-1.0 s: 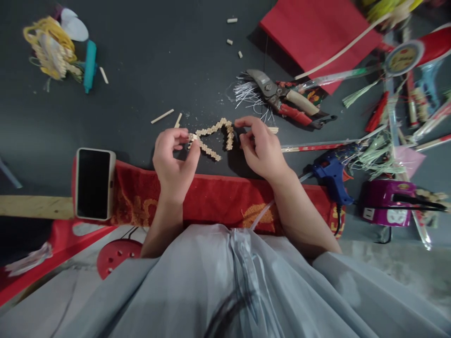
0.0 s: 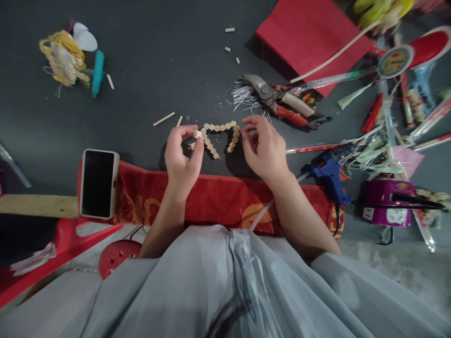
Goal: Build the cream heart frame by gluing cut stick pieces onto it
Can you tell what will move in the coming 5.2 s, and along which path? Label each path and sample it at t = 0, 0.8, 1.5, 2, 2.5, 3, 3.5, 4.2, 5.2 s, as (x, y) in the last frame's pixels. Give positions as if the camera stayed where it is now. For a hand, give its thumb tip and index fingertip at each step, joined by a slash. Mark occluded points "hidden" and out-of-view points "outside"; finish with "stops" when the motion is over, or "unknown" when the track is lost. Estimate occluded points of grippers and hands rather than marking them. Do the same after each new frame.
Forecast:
small cream cut stick piece: (198, 134) (216, 150) (214, 153) (217, 160) (220, 164) (219, 163) (213, 157) (198, 144) (199, 147)
left hand: (200, 139)/(195, 135) (213, 154)/(213, 151) (212, 158)/(213, 154) (212, 165)/(215, 163) (214, 165)/(219, 166) (212, 164)/(216, 162) (206, 160)/(210, 158) (193, 146)/(195, 145) (196, 151)/(198, 148)
right hand: (245, 136)/(240, 123) (243, 141)/(238, 124) (237, 151)/(227, 145) (239, 149)/(226, 143) (243, 143)/(233, 138) (243, 140)/(234, 138) (221, 154)/(233, 120) (227, 151)/(234, 120) (227, 151)/(233, 120)

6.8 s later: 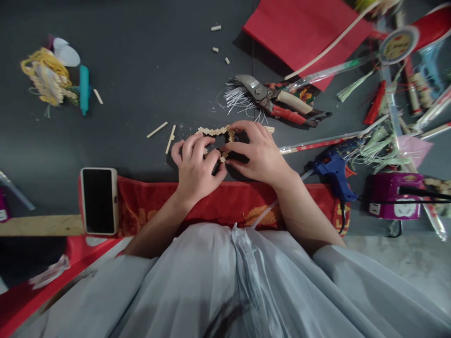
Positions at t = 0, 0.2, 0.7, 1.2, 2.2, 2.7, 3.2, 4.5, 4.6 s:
right hand: (230, 157)/(221, 152) (230, 156)/(221, 152) (228, 157)/(221, 154) (228, 157)/(221, 154) (228, 158)/(221, 153) (229, 158)/(222, 154) (230, 155)/(222, 153) (236, 156)/(225, 138) (236, 156)/(226, 141)

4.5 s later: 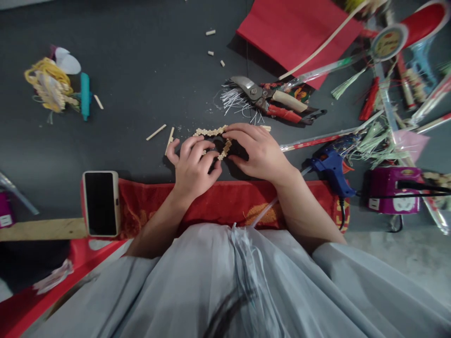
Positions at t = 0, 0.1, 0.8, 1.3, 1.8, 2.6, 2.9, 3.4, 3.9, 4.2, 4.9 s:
small cream cut stick piece: (221, 157) (221, 157) (221, 157) (221, 156) (220, 157) (219, 158) (219, 158) (219, 158) (217, 158) (215, 159) (212, 160)
left hand: (215, 160)/(217, 159) (215, 160)/(217, 159) (216, 159)/(216, 159) (215, 160)/(216, 159) (202, 167)/(211, 155) (205, 164)/(208, 155) (188, 159)/(199, 151) (169, 156)/(186, 158) (177, 158)/(195, 158) (188, 164)/(207, 161) (193, 163)/(209, 157)
right hand: (234, 155)/(222, 138) (234, 155)/(224, 141) (237, 163)/(236, 165) (231, 160)/(230, 166) (231, 159)/(225, 149) (224, 172)/(229, 176) (221, 169)/(230, 174) (219, 168)/(229, 173) (214, 166)/(222, 160) (213, 164)/(220, 161) (213, 164)/(218, 161)

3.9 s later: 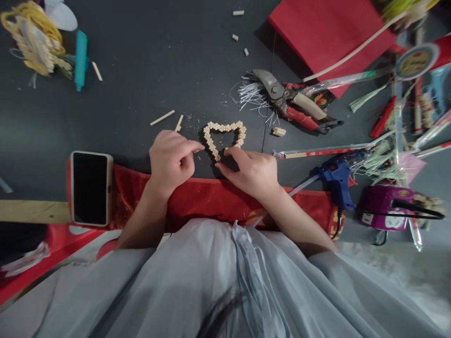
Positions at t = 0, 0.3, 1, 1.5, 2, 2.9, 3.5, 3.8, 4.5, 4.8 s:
left hand: (184, 149)/(203, 151) (195, 157)/(215, 156) (200, 156)/(218, 152) (212, 153)/(219, 152) (217, 151)/(218, 152) (218, 151)/(218, 152) (209, 151)/(219, 145) (171, 137)/(176, 159) (214, 155)/(219, 151) (215, 154)/(220, 152)
right hand: (221, 162)/(229, 157) (220, 160)/(226, 158) (220, 160)/(224, 158) (220, 159)/(224, 158) (222, 158)/(224, 158) (222, 157)/(226, 158) (224, 159)/(228, 157) (254, 162)/(268, 183) (222, 158)/(227, 156) (224, 158)/(226, 156)

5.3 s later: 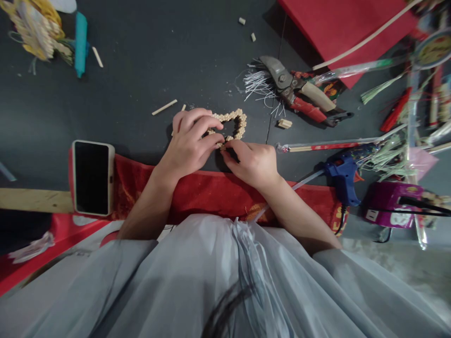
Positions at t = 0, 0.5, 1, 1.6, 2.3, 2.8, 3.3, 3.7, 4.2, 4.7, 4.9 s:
small cream cut stick piece: (229, 138) (229, 138) (229, 138) (230, 139) (231, 151) (231, 162) (234, 163) (236, 164) stops
left hand: (221, 144)/(221, 144) (215, 144)/(222, 139) (200, 121)/(196, 125) (202, 123)/(192, 134) (229, 157)/(226, 150) (233, 165)/(231, 163) (235, 167)/(233, 166) (235, 169)/(234, 165) (233, 168)/(232, 168) (232, 169)/(225, 177) (226, 163)/(223, 168)
right hand: (226, 149)/(230, 150) (229, 151)/(235, 149) (257, 137)/(274, 157) (232, 145)/(232, 135) (235, 156)/(226, 154) (237, 164)/(230, 158) (242, 165)/(235, 166) (243, 166)/(237, 167) (246, 167)/(240, 167) stops

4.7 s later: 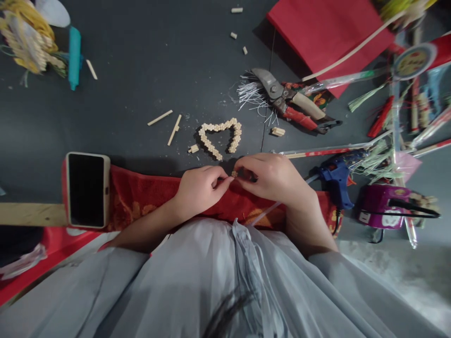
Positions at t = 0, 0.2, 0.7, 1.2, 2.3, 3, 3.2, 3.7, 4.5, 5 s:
small cream cut stick piece: (234, 174) (234, 173) (235, 169) (233, 165) (232, 159) (231, 156) (231, 156) (231, 154) (234, 152) (234, 151)
left hand: (229, 177)/(222, 185) (223, 172)/(220, 176) (220, 168)/(222, 166) (230, 171)/(229, 168) (224, 170)/(224, 164) (226, 168)/(225, 158) (225, 167)/(225, 157) (226, 166)/(225, 156) stops
right hand: (243, 175)/(238, 175) (241, 174)/(237, 174) (241, 171)/(238, 169) (235, 167)/(238, 165) (229, 161)/(236, 160) (230, 158)/(233, 158) (233, 158)/(232, 157) (237, 155)/(233, 158) (239, 152)/(230, 147) (238, 151)/(230, 145)

